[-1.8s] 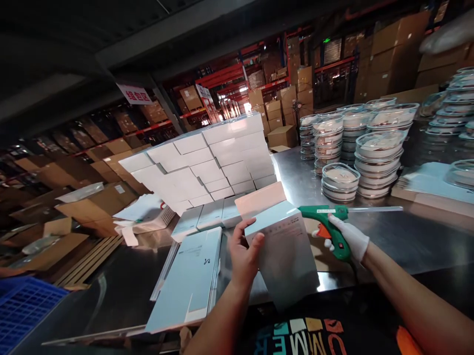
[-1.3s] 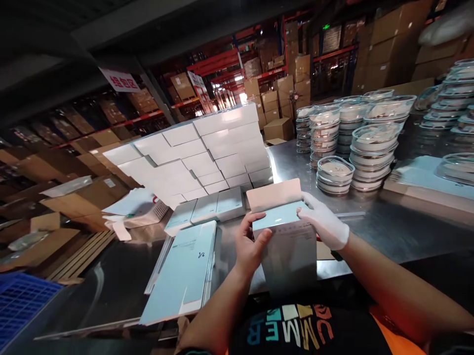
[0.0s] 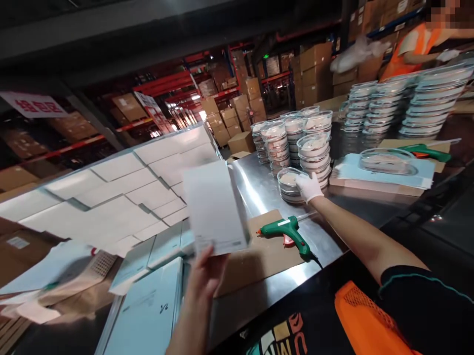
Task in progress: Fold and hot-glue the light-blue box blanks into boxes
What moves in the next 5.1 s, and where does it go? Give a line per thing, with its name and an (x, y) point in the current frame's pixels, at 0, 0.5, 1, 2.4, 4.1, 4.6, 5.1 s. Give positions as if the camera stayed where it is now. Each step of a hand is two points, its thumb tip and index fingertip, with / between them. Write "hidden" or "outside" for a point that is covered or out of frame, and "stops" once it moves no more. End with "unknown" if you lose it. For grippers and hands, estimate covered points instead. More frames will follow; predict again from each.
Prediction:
green hot glue gun: (289, 231) (289, 231) (289, 231) (289, 231) (291, 220) (285, 220) (285, 220)
light-blue cardboard box: (215, 209) (278, 179) (256, 231) (243, 263) (245, 257) (243, 256) (249, 267)
clear lidded round container: (292, 181) (294, 186) (299, 196) hidden hidden hidden hidden
left hand: (215, 241)/(215, 233) (268, 206)/(280, 202) (242, 260)/(224, 242) (240, 278)/(226, 260) (236, 256)/(227, 247) (222, 257)/(220, 246) (230, 270)/(220, 261)
right hand: (290, 184)/(292, 177) (303, 188)/(298, 183) (310, 185)/(308, 186) (260, 229)/(258, 215) (276, 237)/(282, 236) (280, 214)/(284, 221) unknown

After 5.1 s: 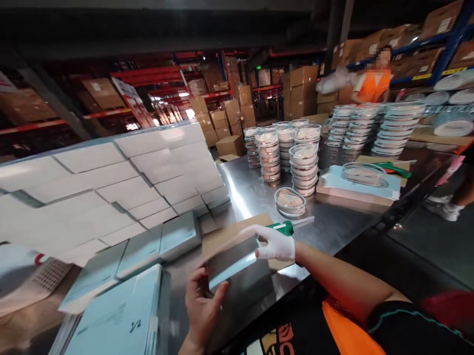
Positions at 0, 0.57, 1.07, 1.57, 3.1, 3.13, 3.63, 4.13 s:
light-blue cardboard box: (238, 276) (220, 276) (230, 258) (202, 219) (194, 222) (193, 222) (186, 226) (186, 227)
light-blue cardboard box: (118, 320) (118, 320) (118, 320) (118, 320) (118, 320) (118, 320) (118, 320) outside
closed light-blue box: (179, 235) (179, 235) (179, 235) (179, 235) (161, 236) (162, 236) (152, 240) (151, 243)
closed light-blue box: (141, 252) (141, 252) (141, 252) (141, 252) (123, 254) (125, 254) (112, 259) (107, 265)
closed light-blue box: (95, 277) (95, 277) (95, 277) (95, 277) (65, 282) (66, 283) (53, 290) (49, 297)
left hand: (218, 281)/(207, 272) (223, 297)/(228, 269) (197, 297)/(169, 253) (147, 326)/(132, 310) (110, 260)/(98, 261) (112, 260)/(99, 262) (96, 275)/(84, 272) (85, 343)/outside

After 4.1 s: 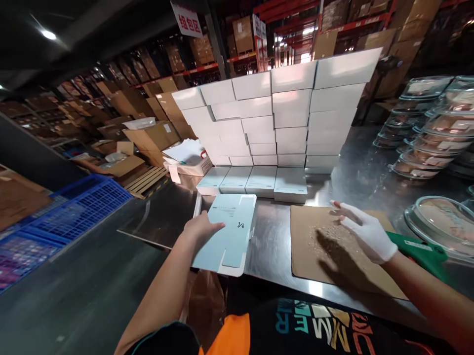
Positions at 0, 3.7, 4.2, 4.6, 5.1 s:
light-blue cardboard box: (226, 233) (408, 307) outside hidden (379, 236)
clear lidded round container: (444, 227) (444, 227) (444, 227) (449, 227) (438, 202)
right hand: (334, 214)/(330, 203) (441, 239)/(407, 218) (446, 308)/(409, 273) (431, 225)/(422, 209) outside

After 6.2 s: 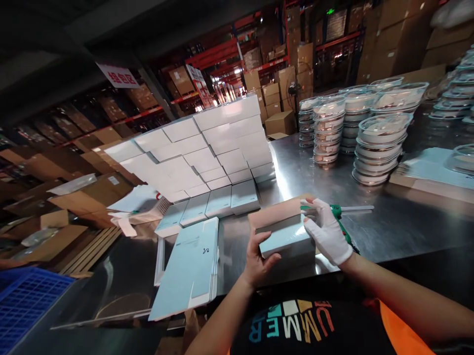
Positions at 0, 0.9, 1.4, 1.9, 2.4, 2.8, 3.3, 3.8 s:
green hot glue gun: (334, 214) (314, 235) (318, 224) (321, 215) stops
light-blue cardboard box: (287, 245) (285, 235) (281, 234) (286, 236) (285, 242) (286, 238) (274, 208) (267, 190)
left hand: (277, 255)/(267, 235) (279, 234)/(266, 221) (274, 232)/(262, 221) (266, 228)/(262, 219) (276, 247)/(279, 234) (264, 243)/(250, 216) (282, 269)/(274, 239) (258, 259)/(253, 240)
right hand: (305, 215)/(304, 200) (308, 240)/(309, 241) unknown

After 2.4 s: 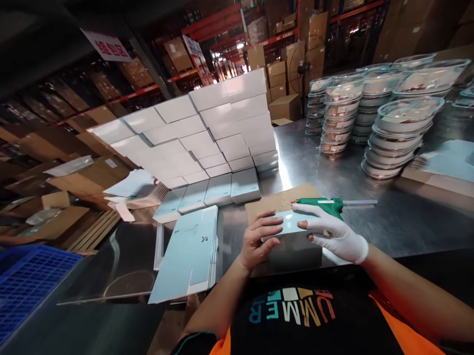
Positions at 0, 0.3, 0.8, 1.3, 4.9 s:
light-blue cardboard box: (291, 240) (290, 232) (280, 199) (274, 177) (274, 177)
light-blue cardboard box: (187, 252) (187, 252) (187, 252) (187, 252) (279, 237)
left hand: (280, 242)/(283, 230) (266, 236)/(252, 207) (282, 260)/(275, 230) (259, 250)/(254, 230) (271, 221)/(258, 207)
right hand: (310, 236)/(299, 228) (302, 238)/(300, 208) unknown

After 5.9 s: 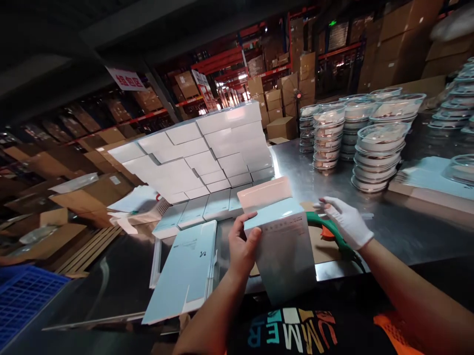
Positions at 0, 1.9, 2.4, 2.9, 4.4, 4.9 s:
green hot glue gun: (326, 225) (326, 225) (326, 225) (326, 225) (313, 238) (329, 220)
light-blue cardboard box: hidden (273, 228) (278, 238) (285, 253) (284, 248) (282, 242)
clear lidded round container: (383, 135) (393, 121) (327, 191) (280, 241) hidden hidden
right hand: (321, 204)/(318, 204) (371, 124)/(372, 129) (312, 229)/(308, 195) (316, 262)/(297, 230) (313, 244)/(309, 243) (323, 228)/(326, 233)

